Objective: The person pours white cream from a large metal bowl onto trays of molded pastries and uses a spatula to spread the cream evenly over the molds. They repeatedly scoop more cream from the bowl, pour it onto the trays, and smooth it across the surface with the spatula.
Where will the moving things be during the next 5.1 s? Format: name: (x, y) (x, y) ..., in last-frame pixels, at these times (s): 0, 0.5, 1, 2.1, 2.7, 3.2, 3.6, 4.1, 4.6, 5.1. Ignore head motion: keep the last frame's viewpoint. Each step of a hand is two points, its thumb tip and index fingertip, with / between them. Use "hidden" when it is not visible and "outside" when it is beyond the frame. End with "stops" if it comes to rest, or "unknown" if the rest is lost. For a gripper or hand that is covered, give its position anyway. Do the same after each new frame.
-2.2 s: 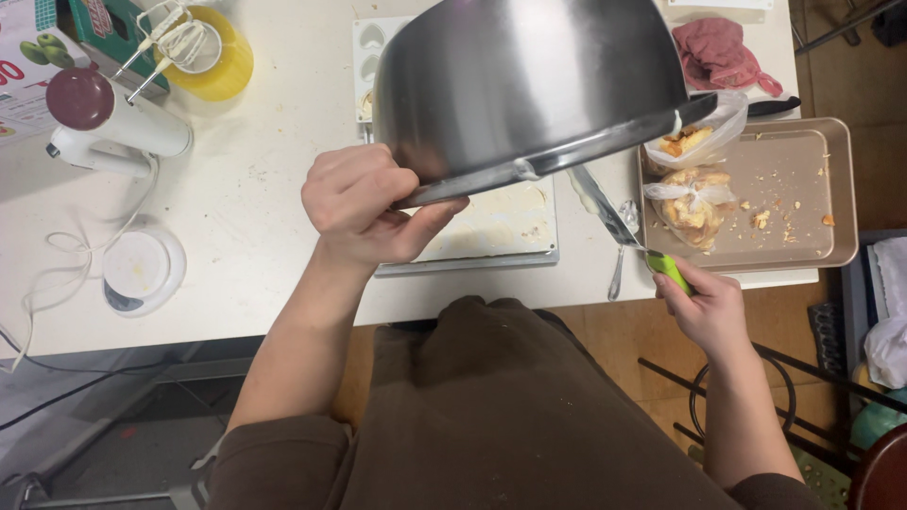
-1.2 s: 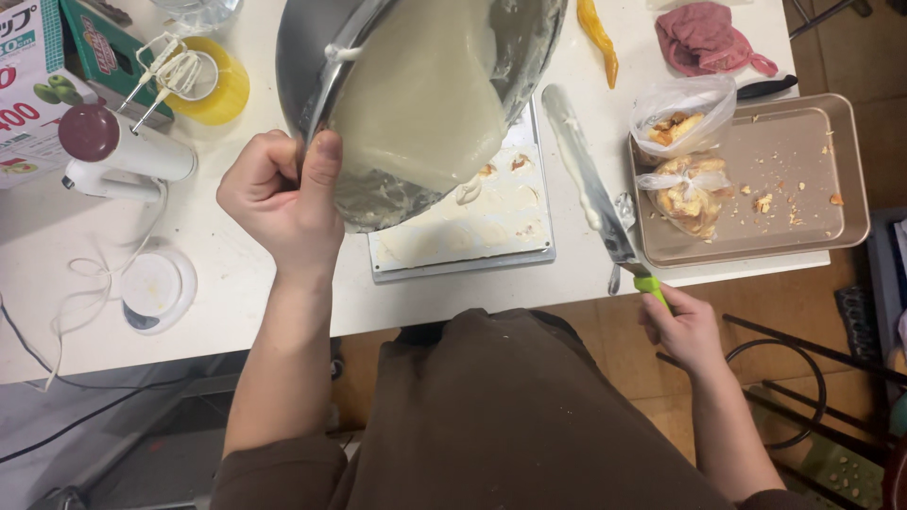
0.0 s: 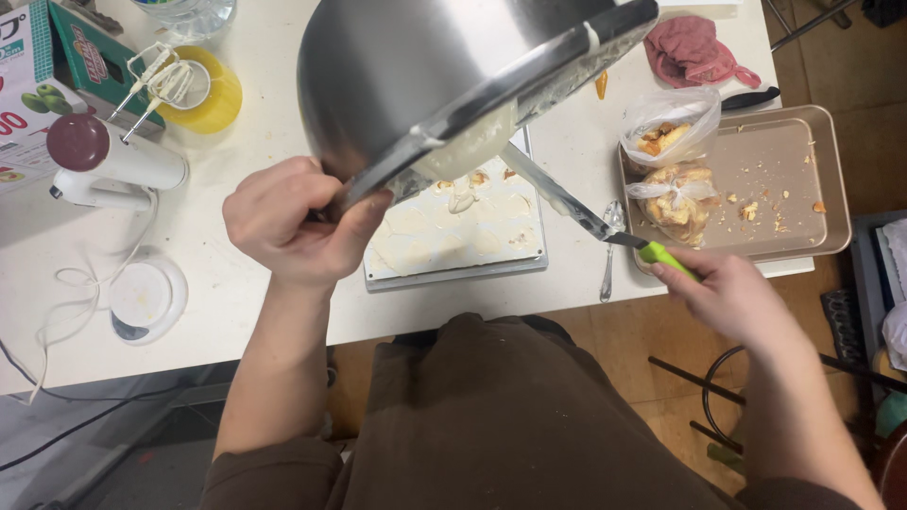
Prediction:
large metal bowl of cream: (456, 82) (457, 86) (478, 92) (312, 111) (303, 138) (304, 151) (319, 142) (320, 143) (292, 136) (313, 126)
green-handled offset spatula: (584, 217) (588, 224) (573, 246) (559, 265) (553, 261) (558, 244) (492, 211) (454, 190) (548, 247) (523, 231)
left hand: (381, 184)/(337, 204) (393, 171)/(348, 195) (427, 134)/(383, 170) (184, 137)/(209, 110) (176, 178)/(204, 155) (189, 200)/(214, 183) (202, 187)/(231, 183) (197, 190)/(224, 171) (169, 183)/(192, 152) (187, 174)/(211, 143)
right hand: (658, 272)/(653, 250) (666, 271)/(664, 259) (652, 282)/(653, 276) (640, 318)/(639, 297) (618, 307)/(624, 286) (622, 307)/(629, 280) (560, 276)/(564, 253) (519, 253)/(525, 225) (607, 304)/(613, 279) (569, 292)/(549, 299)

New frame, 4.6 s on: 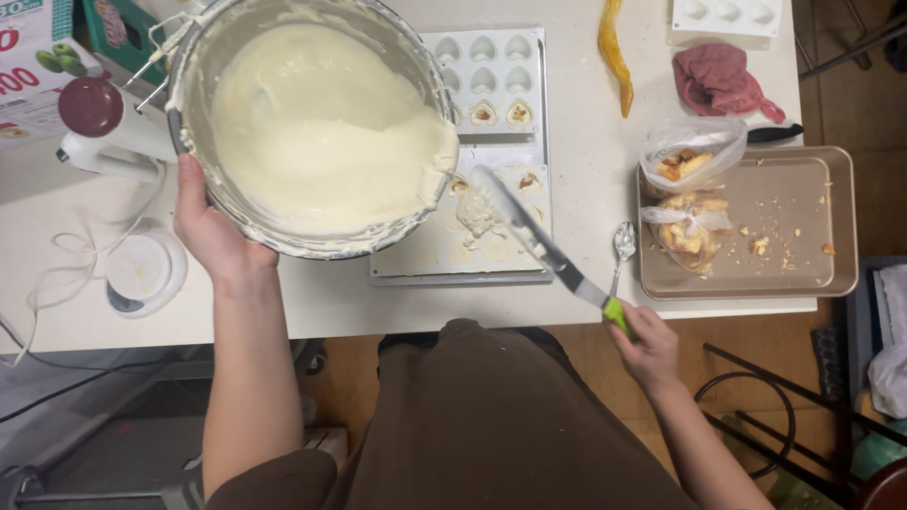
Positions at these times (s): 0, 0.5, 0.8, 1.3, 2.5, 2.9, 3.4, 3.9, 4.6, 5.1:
large metal bowl of cream: (312, 123) (335, 116) (339, 104) (335, 112) (276, 165) (248, 207) (241, 204) (254, 211) (219, 200) (219, 200)
green-handled offset spatula: (556, 259) (533, 241) (502, 239) (496, 207) (518, 242) (569, 253) (543, 283) (526, 278) (436, 273) (481, 278)
left hand: (183, 159)/(209, 130) (203, 153)/(231, 123) (223, 174)/(247, 134) (225, 191)/(244, 154) (190, 236)/(205, 204) (169, 267)/(187, 239) (155, 252)/(185, 230) (161, 248)/(190, 230) (193, 308)/(227, 318) (298, 315)/(309, 289)
right hand: (608, 322)/(617, 298) (573, 307)/(552, 312) (522, 303)/(500, 314) (509, 284)/(487, 289) (605, 298)/(605, 266) (595, 316)/(603, 298) (540, 356)/(547, 344) (518, 342)/(529, 332) (450, 340)/(460, 324) (486, 355)/(503, 342)

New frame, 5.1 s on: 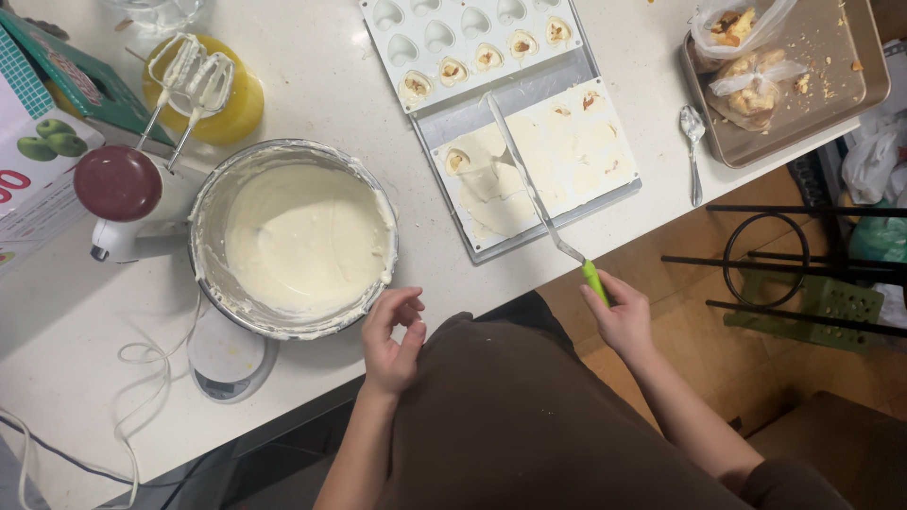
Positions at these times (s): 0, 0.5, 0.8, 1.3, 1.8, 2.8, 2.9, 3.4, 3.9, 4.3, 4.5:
green-handled offset spatula: (546, 220) (505, 208) (514, 212) (507, 224) (547, 206) (632, 156) (629, 151) outside (533, 54) (535, 112) (538, 99)
left hand: (424, 323)/(418, 294) (431, 330)/(424, 302) (436, 334)/(427, 307) (450, 326)/(443, 301) (469, 315)/(462, 292) (577, 259)/(565, 237) (574, 257)/(561, 236) (491, 298)/(478, 277) (434, 303)/(422, 281) (444, 287)/(436, 266) (457, 284)/(448, 263)
right hand: (584, 289)/(592, 271) (548, 265)/(550, 251) (550, 260)/(554, 246) (544, 291)/(552, 275) (570, 271)/(581, 259) (667, 226)/(671, 203) (671, 223)/(671, 201) (699, 95)/(692, 75) (573, 129)/(564, 131) (585, 165)/(580, 167) (598, 140)/(604, 139)

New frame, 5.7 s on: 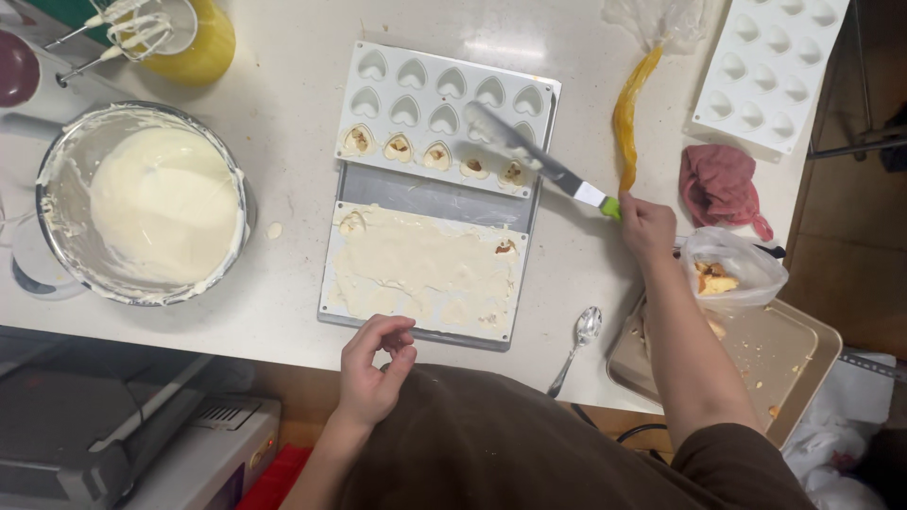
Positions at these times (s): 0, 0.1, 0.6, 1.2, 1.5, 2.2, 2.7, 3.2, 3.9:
green-handled offset spatula: (553, 170) (540, 174) (556, 185) (625, 203) (664, 231) (516, 323) (410, 308) (402, 298) (414, 316)
left hand: (411, 346)/(410, 323) (415, 344)/(414, 322) (412, 336)/(413, 314) (391, 353)/(390, 331) (325, 340)/(324, 320) (251, 359)/(264, 338) (218, 367)/(235, 344) (206, 366)/(220, 343) (211, 368)/(224, 346)
right hand: (619, 188)/(619, 200) (604, 184)/(607, 200) (617, 189)/(624, 206) (702, 212)/(708, 229) (719, 285)/(731, 293) (491, 380)/(510, 372) (396, 370)/(417, 356) (395, 370)/(396, 355) (415, 391)/(431, 381)

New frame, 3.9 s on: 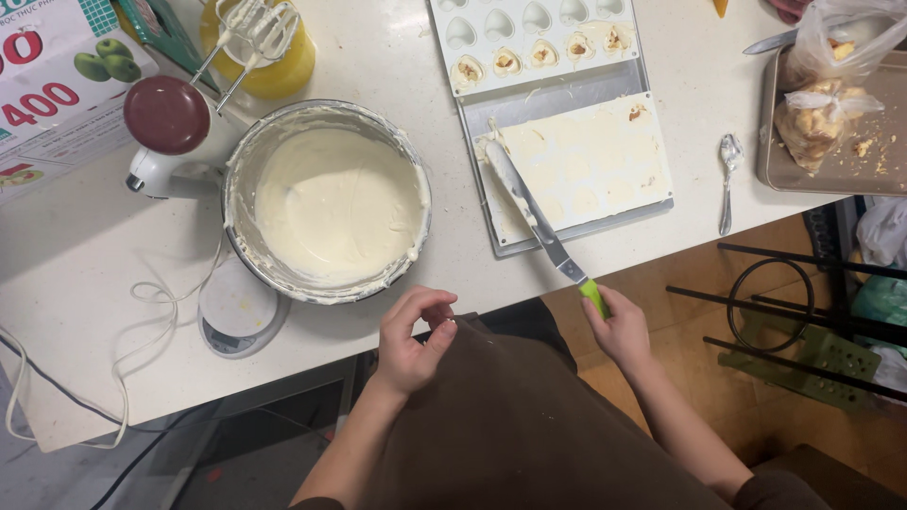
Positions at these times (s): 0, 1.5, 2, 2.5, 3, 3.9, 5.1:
green-handled offset spatula: (546, 238) (561, 253) (548, 249) (562, 211) (613, 211) (608, 194) (618, 167)
left hand: (453, 322)/(451, 299) (459, 317)/(457, 296) (458, 318)/(456, 296) (465, 311)/(464, 288) (466, 300)/(463, 278) (508, 298)/(505, 276) (547, 283)/(541, 263)
right hand: (584, 299)/(590, 287) (604, 312)/(610, 295) (574, 316)/(581, 303) (576, 279)/(589, 275) (610, 287)/(625, 283) (613, 262)/(626, 255) (651, 221)/(625, 229)

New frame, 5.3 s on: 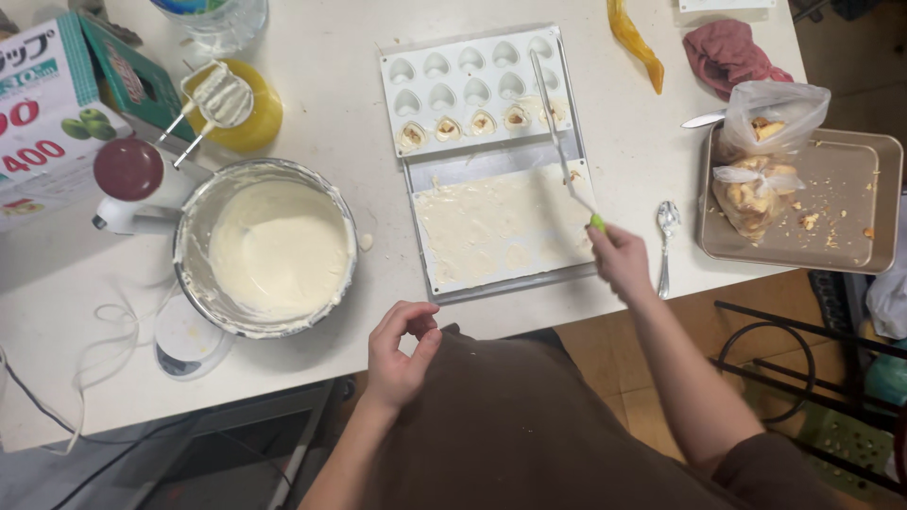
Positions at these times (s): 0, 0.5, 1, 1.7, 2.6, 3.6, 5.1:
green-handled offset spatula: (564, 170) (530, 122) (535, 125) (554, 125) (721, 118) (491, 261) (567, 242)
left hand: (438, 330)/(435, 311) (439, 220)/(443, 211) (553, 138)/(557, 141) (546, 141)/(548, 140) (551, 127)/(552, 122) (417, 320)/(424, 307) (443, 337)/(451, 321)
right hand: (591, 231)/(585, 237) (586, 158)/(590, 141) (596, 144)/(591, 133) (623, 130)/(614, 124) (795, 144)/(795, 130) (520, 332)/(530, 323) (558, 305)/(569, 300)

